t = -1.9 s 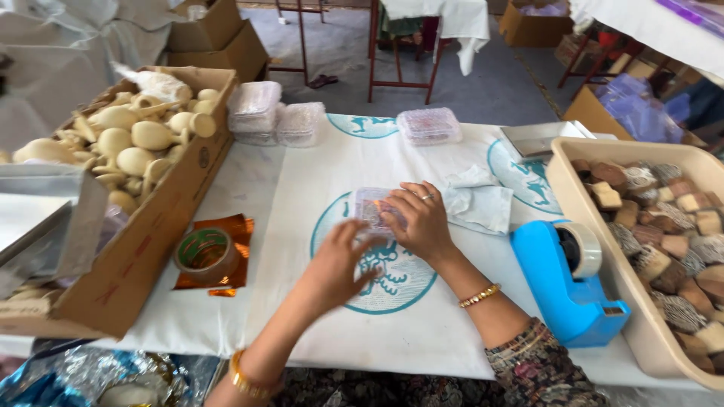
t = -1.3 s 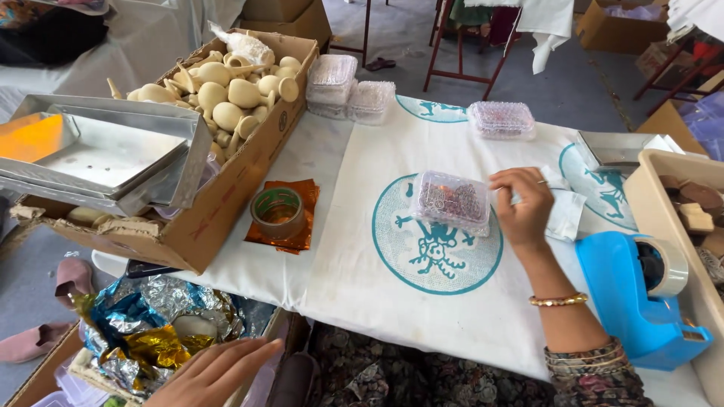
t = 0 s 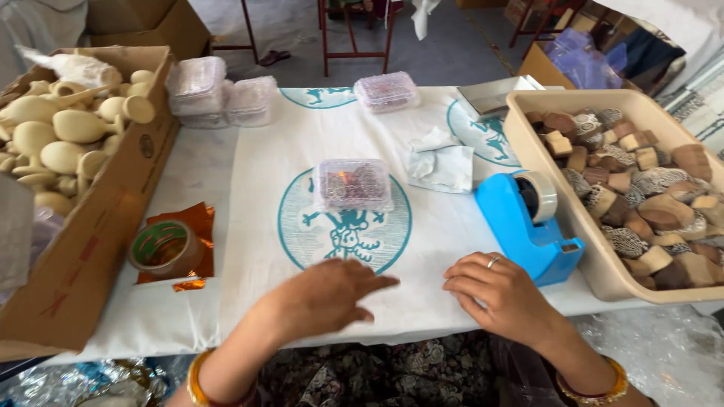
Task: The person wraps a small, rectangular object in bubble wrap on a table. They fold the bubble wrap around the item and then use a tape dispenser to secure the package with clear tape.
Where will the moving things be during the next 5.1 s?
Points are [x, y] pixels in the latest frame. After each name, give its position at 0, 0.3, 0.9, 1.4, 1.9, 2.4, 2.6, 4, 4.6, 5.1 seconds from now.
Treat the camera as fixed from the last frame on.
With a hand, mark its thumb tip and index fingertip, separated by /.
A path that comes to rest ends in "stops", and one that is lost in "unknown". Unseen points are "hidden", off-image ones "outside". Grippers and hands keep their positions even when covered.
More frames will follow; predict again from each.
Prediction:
small clear plastic box in bubble wrap: [354, 185] [354, 185] [345, 179] [341, 130] [319, 106] [307, 82] [304, 88] [307, 97] stops
left hand: [375, 325]/[396, 282] [340, 182]/[350, 161] [329, 180]/[302, 165] [320, 132]/[308, 128] [303, 114]/[290, 118] [305, 100]/[281, 79] [306, 101]/[297, 76] [300, 107]/[299, 76] [314, 101]/[311, 67] [311, 112]/[307, 81]
right hand: [454, 294]/[449, 289] [461, 265]/[457, 260] [357, 181]/[372, 152] [360, 124]/[354, 114] [330, 95]/[334, 92] [318, 74]/[339, 67] [316, 79]/[327, 57] [338, 155]/[341, 135] stops

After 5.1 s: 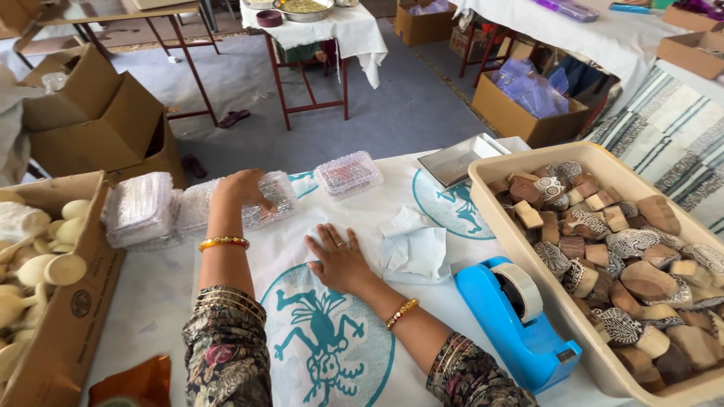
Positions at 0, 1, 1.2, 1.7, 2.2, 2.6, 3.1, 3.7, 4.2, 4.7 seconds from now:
small clear plastic box in bubble wrap: [262, 199] [284, 299] [274, 309] [269, 315] [277, 303] [276, 304] [276, 306] [277, 301] stops
left hand: [271, 214]/[262, 178] [272, 337]/[275, 291] [257, 333]/[266, 295] [255, 327]/[264, 298] [266, 326]/[262, 295] [264, 330]/[262, 297] [264, 333]/[261, 299] [262, 336]/[260, 297] stops
right hand: [310, 263]/[308, 236] [298, 306]/[284, 284] [294, 330]/[278, 303] [300, 324]/[278, 305] [554, 364]/[546, 351] [563, 363]/[564, 357] [566, 370]/[568, 369] [589, 383]/[598, 342] [591, 402]/[623, 377] [584, 402]/[607, 382]

